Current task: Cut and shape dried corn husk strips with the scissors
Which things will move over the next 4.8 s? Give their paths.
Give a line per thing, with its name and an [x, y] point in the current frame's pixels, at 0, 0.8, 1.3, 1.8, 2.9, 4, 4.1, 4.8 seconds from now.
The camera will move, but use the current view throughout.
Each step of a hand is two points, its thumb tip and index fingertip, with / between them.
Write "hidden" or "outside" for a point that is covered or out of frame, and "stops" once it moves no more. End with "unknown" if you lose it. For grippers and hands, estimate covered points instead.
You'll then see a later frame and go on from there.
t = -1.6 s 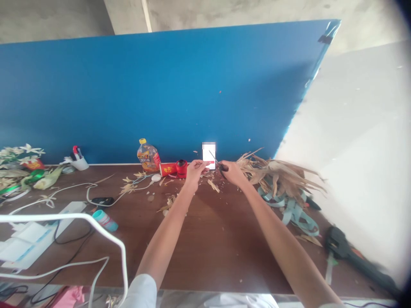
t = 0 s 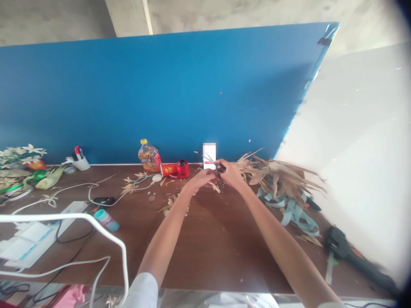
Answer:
small dried corn husk piece: [214, 175] [213, 172] [212, 171] [214, 171] [213, 170] [204, 164] stops
left hand: [217, 175]/[217, 175] [214, 174]/[214, 175] [214, 173]/[215, 176] [214, 174]/[216, 176] [214, 170]/[215, 174] [205, 160]/[204, 161] stops

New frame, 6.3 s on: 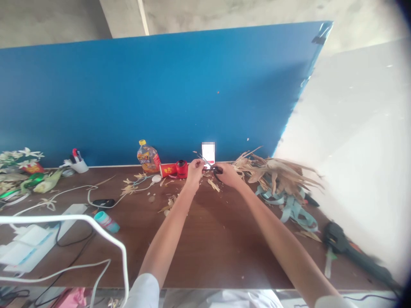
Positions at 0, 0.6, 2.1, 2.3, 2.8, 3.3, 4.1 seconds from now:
black-handled scissors: [215, 169] [216, 168] [217, 167] [217, 167] [217, 164] [225, 158] [225, 158]
left hand: [204, 162]/[205, 163] [205, 161]/[205, 162] [205, 163]/[205, 161] [207, 164]/[205, 163] [213, 171]/[209, 166] [215, 179]/[216, 174] [216, 176]/[214, 176]
right hand: [215, 173]/[211, 170] [219, 172]/[214, 172] [218, 172]/[214, 171] [218, 172]/[215, 171] [218, 170]/[213, 163] [228, 166]/[225, 158] [222, 164]/[222, 158]

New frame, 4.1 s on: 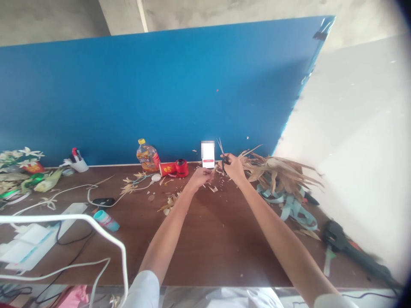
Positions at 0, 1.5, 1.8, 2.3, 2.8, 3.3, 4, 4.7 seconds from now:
black-handled scissors: [224, 157] [222, 158] [222, 158] [223, 158] [223, 158] [225, 158] [222, 158] [214, 164]
wide dried corn husk strip: [210, 175] [214, 172] [214, 168] [215, 166] [215, 167] [216, 162] [208, 160] [199, 153]
left hand: [215, 175]/[213, 175] [222, 171]/[217, 176] [218, 166]/[216, 175] [214, 167]/[215, 170] [216, 169]/[217, 169] [217, 168]/[216, 166] [214, 168]/[211, 161] [206, 161]/[201, 151]
right hand: [221, 162]/[221, 156] [215, 164]/[217, 156] [216, 163]/[218, 154] [219, 165]/[219, 154] [220, 166]/[220, 154] [220, 166]/[221, 153] [219, 166]/[217, 158] [215, 173]/[211, 167]

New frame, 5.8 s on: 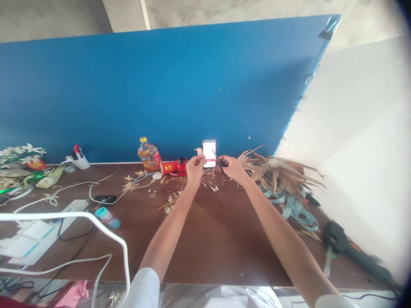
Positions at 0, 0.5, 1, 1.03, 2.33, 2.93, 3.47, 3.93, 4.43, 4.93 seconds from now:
wide dried corn husk strip: [200, 154] [208, 156] [212, 163] [212, 163] [199, 155] [202, 155] stops
left hand: [205, 160]/[205, 157] [212, 164]/[211, 160] [213, 171]/[217, 159] [213, 170]/[217, 159] [203, 156]/[199, 149] [206, 157]/[201, 149] [208, 159]/[203, 150] stops

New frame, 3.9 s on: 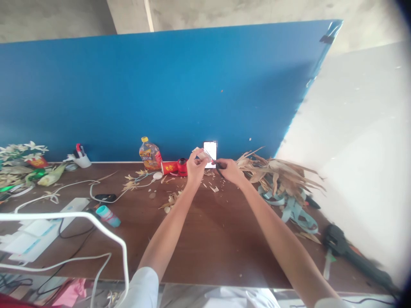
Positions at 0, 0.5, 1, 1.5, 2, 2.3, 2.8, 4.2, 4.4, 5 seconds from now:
black-handled scissors: [217, 163] [219, 163] [220, 163] [222, 164] [225, 166] [226, 169] [226, 171] [221, 164] stops
wide dried corn husk strip: [204, 155] [204, 155] [204, 155] [205, 156] [205, 159] [203, 166] [201, 174] [201, 153] stops
left hand: [208, 159]/[203, 149] [210, 159]/[203, 146] [210, 159]/[204, 148] [211, 160]/[206, 148] [210, 164]/[210, 152] [207, 171]/[211, 158] [202, 179]/[210, 167] [206, 158]/[206, 140] stops
right hand: [216, 169]/[212, 165] [219, 169]/[215, 166] [221, 170]/[217, 169] [224, 170]/[220, 170] [227, 172]/[222, 172] [231, 173]/[224, 173] [236, 172]/[226, 170] [222, 170]/[219, 168] [223, 172]/[219, 169] [220, 174]/[217, 168]

